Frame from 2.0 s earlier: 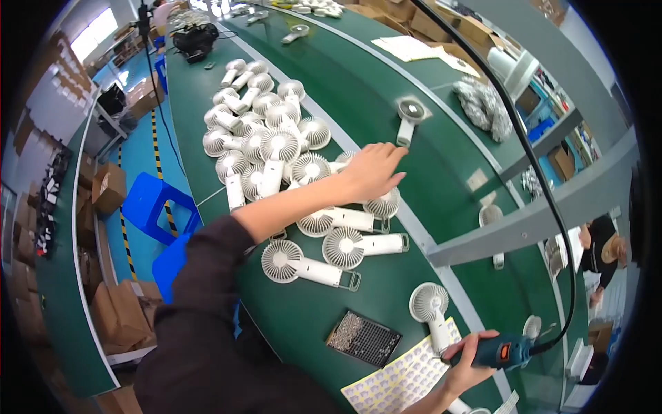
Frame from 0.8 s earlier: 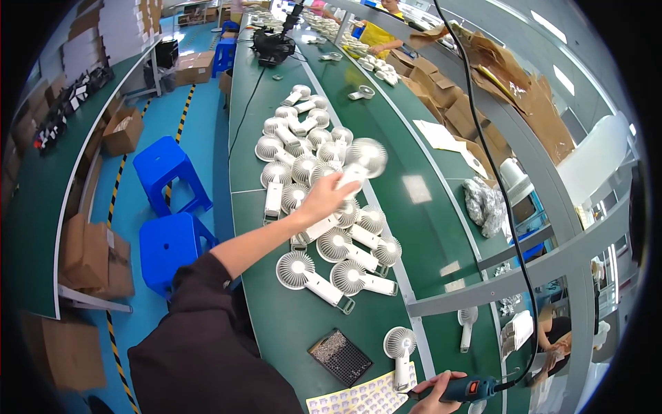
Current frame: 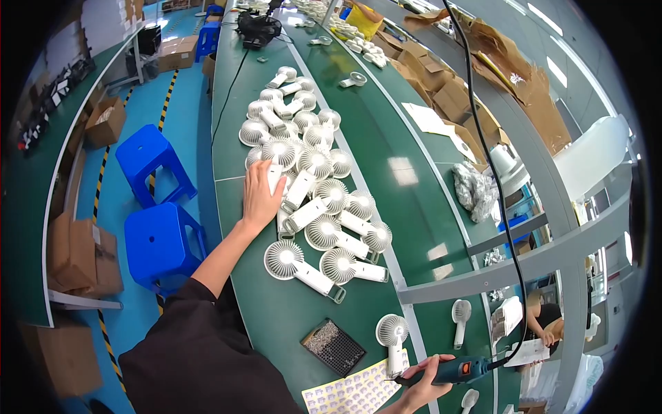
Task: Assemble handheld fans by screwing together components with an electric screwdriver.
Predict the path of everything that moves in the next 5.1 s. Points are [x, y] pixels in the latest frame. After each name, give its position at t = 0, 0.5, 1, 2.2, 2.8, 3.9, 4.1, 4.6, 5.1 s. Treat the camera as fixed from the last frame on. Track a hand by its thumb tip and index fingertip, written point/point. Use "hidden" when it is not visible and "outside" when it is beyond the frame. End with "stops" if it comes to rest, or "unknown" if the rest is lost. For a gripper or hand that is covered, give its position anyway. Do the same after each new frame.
teal electric screwdriver: [453, 371] [447, 364] [444, 366] hidden [444, 364] [444, 363] [444, 363] [443, 363] [438, 359]
left hand: [283, 178]/[269, 160] [283, 185]/[281, 175] [294, 197]/[293, 188] stops

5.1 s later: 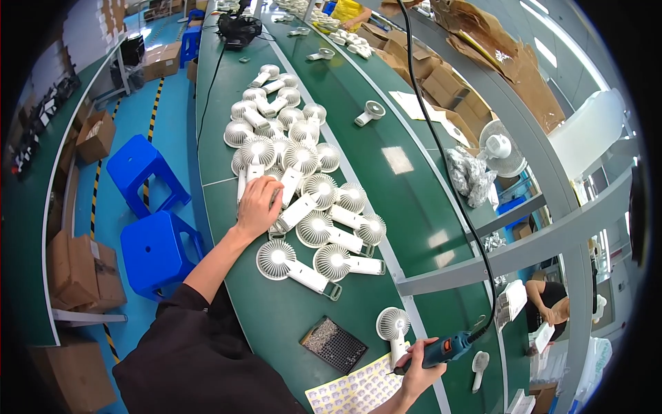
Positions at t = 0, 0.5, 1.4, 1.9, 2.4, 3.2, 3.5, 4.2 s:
teal electric screwdriver: [441, 351] [443, 350] [431, 337] [407, 340] [392, 393] outside [416, 389] [422, 361]
white handheld fan: [257, 160] [257, 161] [253, 162] [260, 171] hidden hidden [225, 199] [225, 199]
pair of white handheld fans: hidden hidden hidden outside outside [444, 368] [393, 273] [265, 96]
left hand: [279, 194]/[279, 187] [280, 195]/[280, 187] [277, 195]/[277, 188] [263, 173]/[263, 164] [371, 398]/[390, 397] [414, 380]/[411, 369] [366, 297]/[367, 290] [276, 107]/[274, 111]
right hand: [417, 342]/[424, 343] [423, 338]/[429, 338] [414, 326]/[418, 328] [395, 344]/[421, 335] [378, 394]/[420, 387] outside [400, 400]/[428, 392] [401, 352]/[410, 354]

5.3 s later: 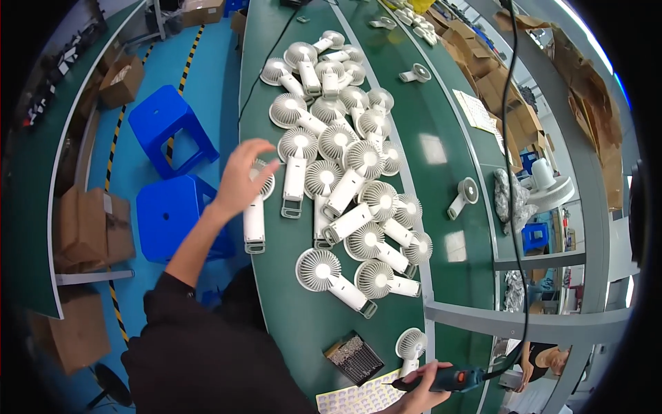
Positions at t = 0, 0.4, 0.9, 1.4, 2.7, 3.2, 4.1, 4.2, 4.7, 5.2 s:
teal electric screwdriver: [447, 380] outside outside outside [424, 408] [427, 407] [429, 408] [435, 400] [436, 393] [436, 391]
white handheld fan: [411, 350] [411, 350] [411, 350] [405, 353] [383, 329] stops
left hand: [272, 157]/[268, 145] [292, 136]/[291, 125] [370, 364]/[389, 358] [395, 353]/[416, 345] [376, 338]/[388, 325] stops
right hand: [431, 362]/[432, 363] outside [394, 413]/outside [405, 406]/[408, 405] [427, 396]/[433, 391] [431, 395]/[434, 390] [440, 397]/[437, 394] [448, 393]/[449, 389] [449, 383]/[448, 381] [445, 380]/[443, 378]

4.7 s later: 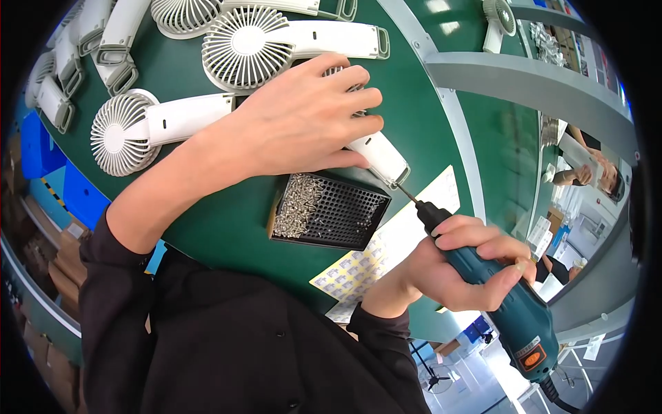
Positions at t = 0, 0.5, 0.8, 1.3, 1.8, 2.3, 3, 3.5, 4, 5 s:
teal electric screwdriver: [496, 288] [495, 285] [480, 309] [471, 299] [480, 308] [513, 263] [527, 331] [521, 360] [533, 338] [544, 308]
white handheld fan: [361, 136] [361, 136] [361, 136] [362, 136] [363, 135] [361, 138] [393, 109] [535, 34] stops
white handheld fan: [498, 23] [498, 23] [498, 23] [498, 23] [498, 23] [498, 23] [498, 23] [498, 23] [533, 138] outside
left hand: [356, 153]/[359, 125] [355, 153]/[362, 125] [354, 153]/[364, 123] [358, 153]/[363, 123] [354, 154]/[367, 122] [357, 155]/[361, 125] [383, 112]/[404, 106] outside [504, 153]/[502, 125] outside
right hand: [522, 269]/[518, 251] [515, 261]/[508, 245] [503, 304]/[510, 277] [480, 281]/[486, 260] [500, 297]/[502, 274] [534, 237]/[534, 221] [545, 315]/[547, 300] [540, 339]/[539, 330] [539, 314]/[542, 306] [551, 293]/[554, 278]

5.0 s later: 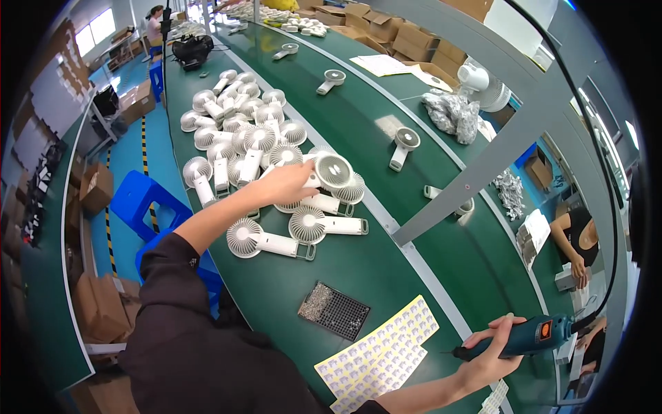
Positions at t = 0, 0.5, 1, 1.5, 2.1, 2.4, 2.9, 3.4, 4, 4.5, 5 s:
teal electric screwdriver: [517, 338] [514, 332] [514, 331] [510, 331] [518, 340] [514, 329] [496, 320] [450, 314] [460, 304] [461, 328] [436, 298]
white handheld fan: [453, 202] [453, 202] [453, 202] [453, 202] [478, 232] [467, 212] [306, 146] stops
white handheld fan: [403, 146] [412, 151] [393, 126] [272, 136] [275, 125] stops
white handheld fan: [331, 81] [331, 81] [331, 81] [331, 81] [331, 81] [331, 81] [331, 81] [331, 81] [375, 112] [345, 88] [208, 105]
left hand: [318, 198]/[314, 181] [412, 186]/[407, 167] [377, 130]/[382, 132] [285, 146]/[276, 129] [458, 239]/[464, 221] [474, 232]/[467, 219] [332, 260]/[335, 240] [258, 233]/[265, 219] [385, 147]/[384, 138] [346, 99]/[337, 90] [220, 112]/[219, 111]
right hand: [508, 318]/[513, 313] [497, 313]/[500, 313] [499, 311]/[502, 308] [494, 308]/[500, 304] [500, 317]/[501, 319] [499, 313]/[503, 310] [485, 298]/[486, 291] [444, 296]/[450, 293] [461, 296]/[470, 299] [464, 312]/[469, 310] [421, 280]/[429, 280]

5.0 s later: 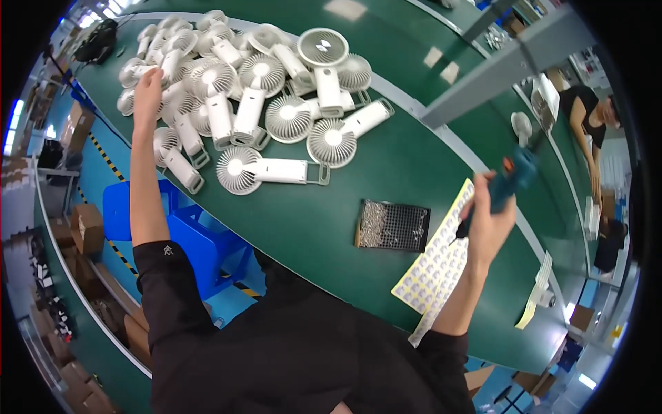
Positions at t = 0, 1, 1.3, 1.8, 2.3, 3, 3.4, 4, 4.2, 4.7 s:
teal electric screwdriver: [499, 191] [418, 126] [402, 129] [376, 131] stops
black perforated screw tray: [392, 226] [394, 270] [393, 283] [381, 275] [365, 243] [387, 237] [389, 255] [408, 231] [408, 229] [382, 233]
yellow sticker sheet: [434, 252] [434, 252] [434, 252] [434, 252] [434, 252] [434, 252] [463, 219] [479, 246] stops
left hand: [157, 69]/[156, 69] [358, 303]/[383, 265] [389, 253]/[404, 240] [342, 263]/[370, 244] [322, 249]/[336, 224] [382, 245]/[400, 219] [440, 276]/[456, 258] [387, 241]/[408, 209] [340, 218]/[351, 188] [387, 296]/[407, 255]
right hand: [480, 173]/[485, 171] [423, 142]/[433, 123] [411, 146]/[420, 127] [414, 174]/[425, 149] [376, 275]/[402, 221] [391, 281]/[440, 231] [392, 294]/[442, 245] [401, 273]/[457, 230] [403, 264]/[457, 223] [391, 267]/[429, 217]

